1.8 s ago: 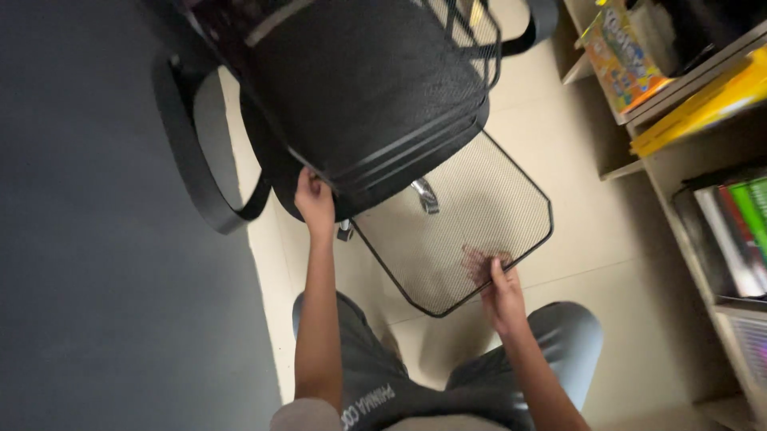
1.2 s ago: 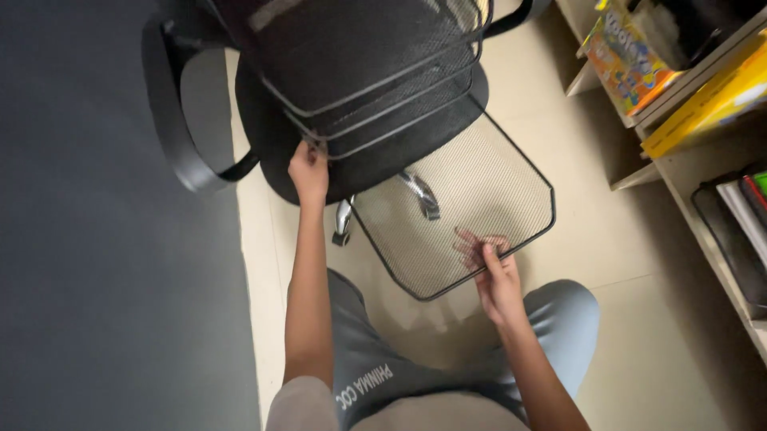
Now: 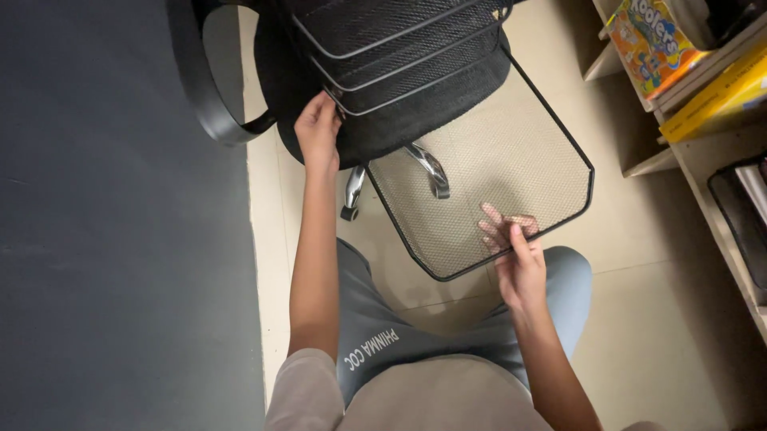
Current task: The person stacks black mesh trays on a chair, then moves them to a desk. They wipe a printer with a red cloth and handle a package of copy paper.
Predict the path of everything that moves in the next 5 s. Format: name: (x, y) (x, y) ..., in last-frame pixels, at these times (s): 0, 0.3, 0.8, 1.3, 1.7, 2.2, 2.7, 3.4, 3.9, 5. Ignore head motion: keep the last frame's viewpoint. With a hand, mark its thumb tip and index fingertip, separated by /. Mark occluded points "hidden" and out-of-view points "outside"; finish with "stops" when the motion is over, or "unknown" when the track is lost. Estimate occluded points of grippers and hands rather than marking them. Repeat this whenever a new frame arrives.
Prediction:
black mesh tray: (475, 168) (470, 160) (467, 146) (461, 154) (460, 159) (460, 159) (457, 145) (455, 130) (455, 122) (469, 128)
black mesh tiered tray rack: (395, 30) (395, 30) (393, 24) (389, 33) (389, 37) (389, 37) (392, 35) (393, 31) (393, 20) outside
left hand: (330, 97)/(335, 89) (319, 92)/(327, 89) (321, 85)/(321, 81) (316, 90)/(317, 84) (314, 91)/(316, 85) (313, 91)/(316, 85) (309, 79)/(320, 85) (313, 67)/(322, 82) (318, 67)/(332, 76) (456, 18)/outside
right hand: (515, 228)/(512, 219) (506, 215)/(503, 206) (501, 203)/(496, 198) (492, 220)/(489, 211) (491, 223)/(484, 211) (495, 220)/(488, 211) (490, 198)/(481, 193) (484, 177)/(482, 166) (485, 167)/(483, 159) (507, 180)/(511, 167)

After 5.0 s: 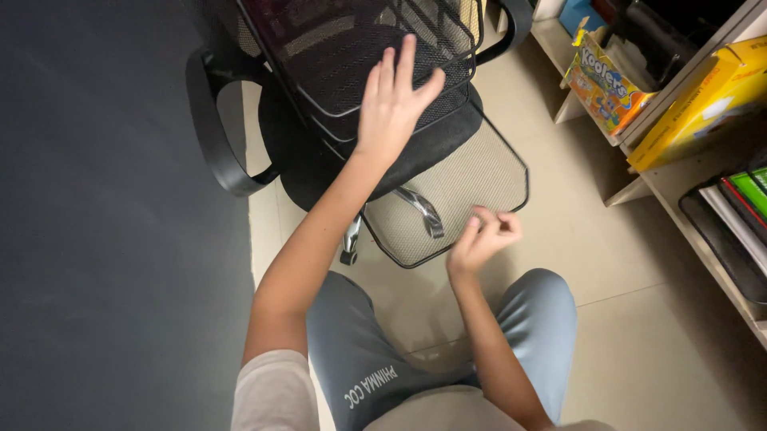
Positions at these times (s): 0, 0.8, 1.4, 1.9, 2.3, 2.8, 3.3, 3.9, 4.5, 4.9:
black mesh tray: (434, 174) (429, 166) (430, 166) (426, 163) (416, 137) (408, 131) (403, 126) (399, 119) (398, 124) (394, 104)
black mesh tiered tray rack: (366, 60) (370, 76) (371, 73) (369, 77) (365, 64) (369, 71) (369, 73) (374, 77) (375, 82) (370, 72)
left hand: (410, 86)/(434, 63) (405, 86)/(401, 79) (403, 85)/(405, 73) (407, 81)/(406, 69) (406, 79)/(405, 68) (406, 83)/(407, 74) (407, 80)/(407, 74) (412, 84)/(411, 76) (411, 85)/(409, 79) (413, 78)/(412, 69)
right hand: (473, 217)/(476, 205) (438, 204)/(429, 208) (451, 256)/(445, 246) (439, 229)/(434, 225) (430, 196)/(435, 185) (428, 188)/(434, 173) (425, 171)/(428, 155) (416, 153)/(423, 142) (412, 169)/(418, 165) (396, 134)/(408, 124)

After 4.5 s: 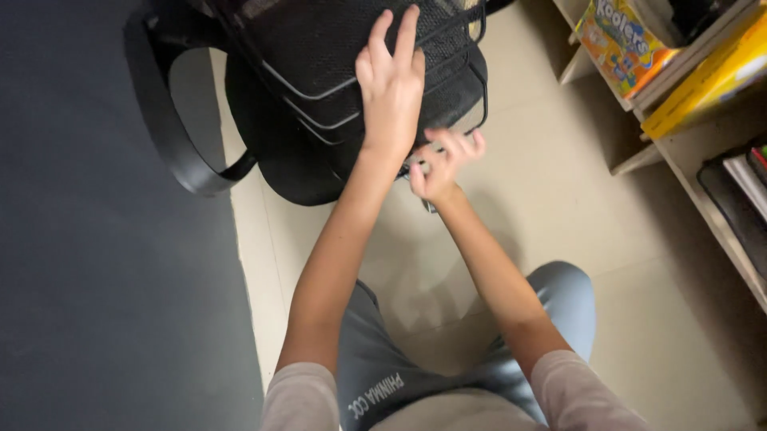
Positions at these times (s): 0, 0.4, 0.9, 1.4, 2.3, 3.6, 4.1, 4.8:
black mesh tray: (395, 105) (390, 80) (390, 81) (388, 73) (380, 66) (373, 67) stops
black mesh tiered tray rack: (366, 54) (359, 41) (365, 46) (363, 39) (359, 30) (366, 34) (371, 21) (376, 18)
left hand: (409, 57)/(407, 50) (413, 48)/(411, 38) (418, 59)/(415, 45) (440, 72)/(423, 45) (427, 46)/(417, 37) (277, 105)/(244, 85) (275, 57)/(251, 34) (278, 63)/(255, 40)
right hand: (412, 155)/(419, 149) (393, 114)/(406, 101) (409, 94)/(422, 85) (400, 79)/(414, 69) (388, 64)/(399, 50) (476, 144)/(482, 137) (405, 139)/(409, 129) (395, 115)/(407, 113)

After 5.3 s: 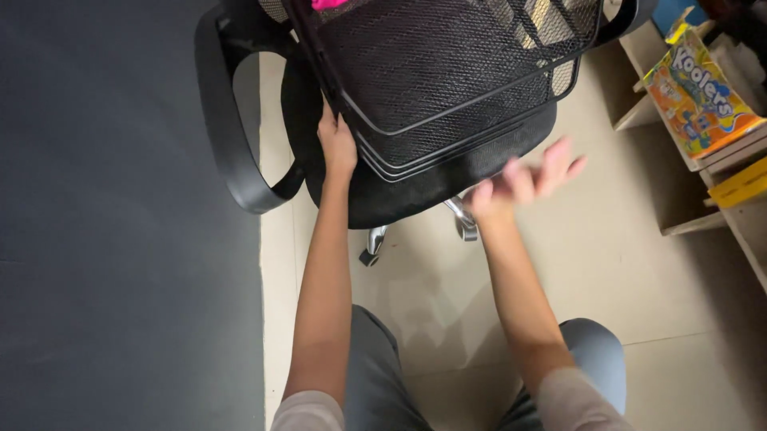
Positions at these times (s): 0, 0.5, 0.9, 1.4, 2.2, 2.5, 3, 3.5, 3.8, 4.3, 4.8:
black mesh tiered tray rack: (446, 74) (447, 66) (451, 67) (442, 70) outside outside (417, 68) (427, 121) (428, 98) (500, 108) (596, 132)
bright pink cloth: (328, 4) (328, 4) (328, 4) (328, 4) (328, 4) (328, 4) (328, 4) (355, 28) outside outside (343, 51)
left hand: (340, 106)/(327, 81) (345, 103)/(332, 77) (349, 105)/(335, 79) (347, 103)/(336, 80) (309, 95)/(289, 61) outside outside outside outside outside outside
right hand: (481, 179)/(506, 158) (447, 147)/(481, 105) (467, 117)/(518, 71) (444, 130)/(478, 94) outside outside outside outside/(526, 0) outside outside/(649, 8) outside

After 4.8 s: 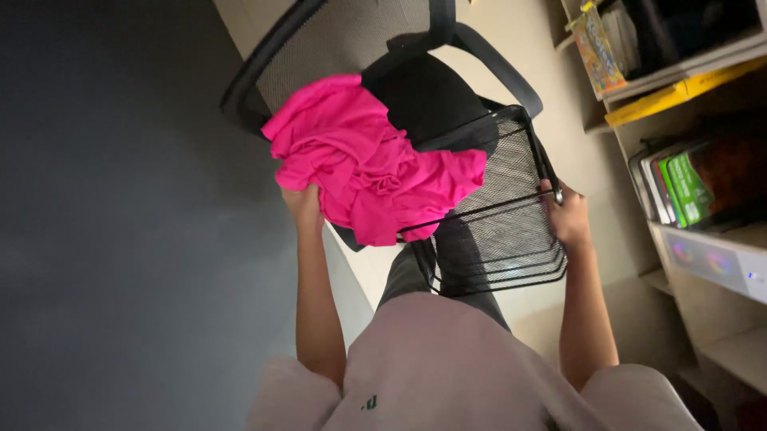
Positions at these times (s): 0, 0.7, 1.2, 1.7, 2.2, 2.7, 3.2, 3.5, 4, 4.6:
black mesh tiered tray rack: (489, 206) (509, 213) (505, 218) (513, 235) (518, 245) (521, 247) (563, 327) (641, 427) outside outside
bright pink cloth: (366, 162) (411, 132) (402, 133) (406, 130) (412, 130) (424, 130) stops
left hand: (320, 170)/(297, 159) (428, 158)/(396, 146) (377, 125)/(366, 118) (418, 148)/(420, 152) (380, 92)/(374, 78) (433, 193)/(434, 181) (513, 296)/(521, 286) (617, 376)/(620, 369) outside outside
right hand: (544, 181)/(548, 185) (583, 209)/(577, 224) (580, 223)/(578, 229) (592, 246)/(591, 245) (600, 263)/(586, 272) (598, 273)/(583, 278) (638, 388)/(611, 380) outside outside outside

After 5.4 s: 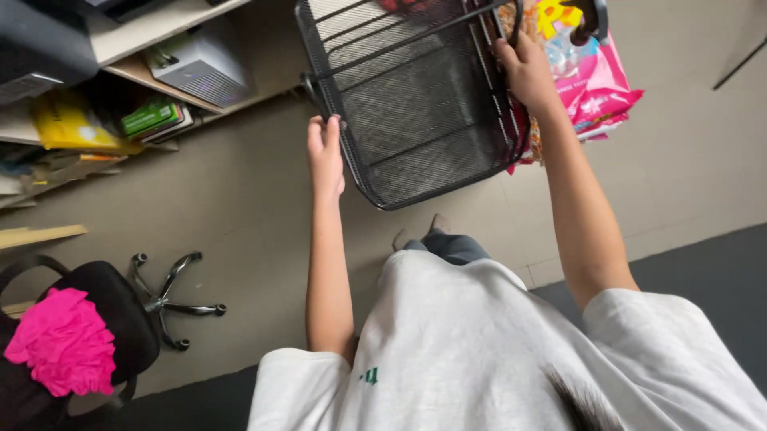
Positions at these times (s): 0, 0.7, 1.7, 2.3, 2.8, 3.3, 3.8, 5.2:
pink copy paper package: (575, 81) (575, 81) (575, 81) (575, 81) (533, 77) (528, 76) (543, 62) (599, 42)
left hand: (329, 118)/(331, 115) (329, 112)/(335, 112) (315, 148)/(309, 131) (532, 192)/(508, 169) (516, 142)/(492, 138) (522, 137)/(498, 135) (536, 131)/(523, 132) (515, 141)/(510, 124)
right hand: (500, 41)/(502, 43) (499, 39)/(509, 45) (550, 94)/(537, 81) (636, 88)/(639, 84) (604, 72)/(587, 71) (590, 72)/(576, 70) (604, 58)/(589, 60) (599, 68)/(596, 46)

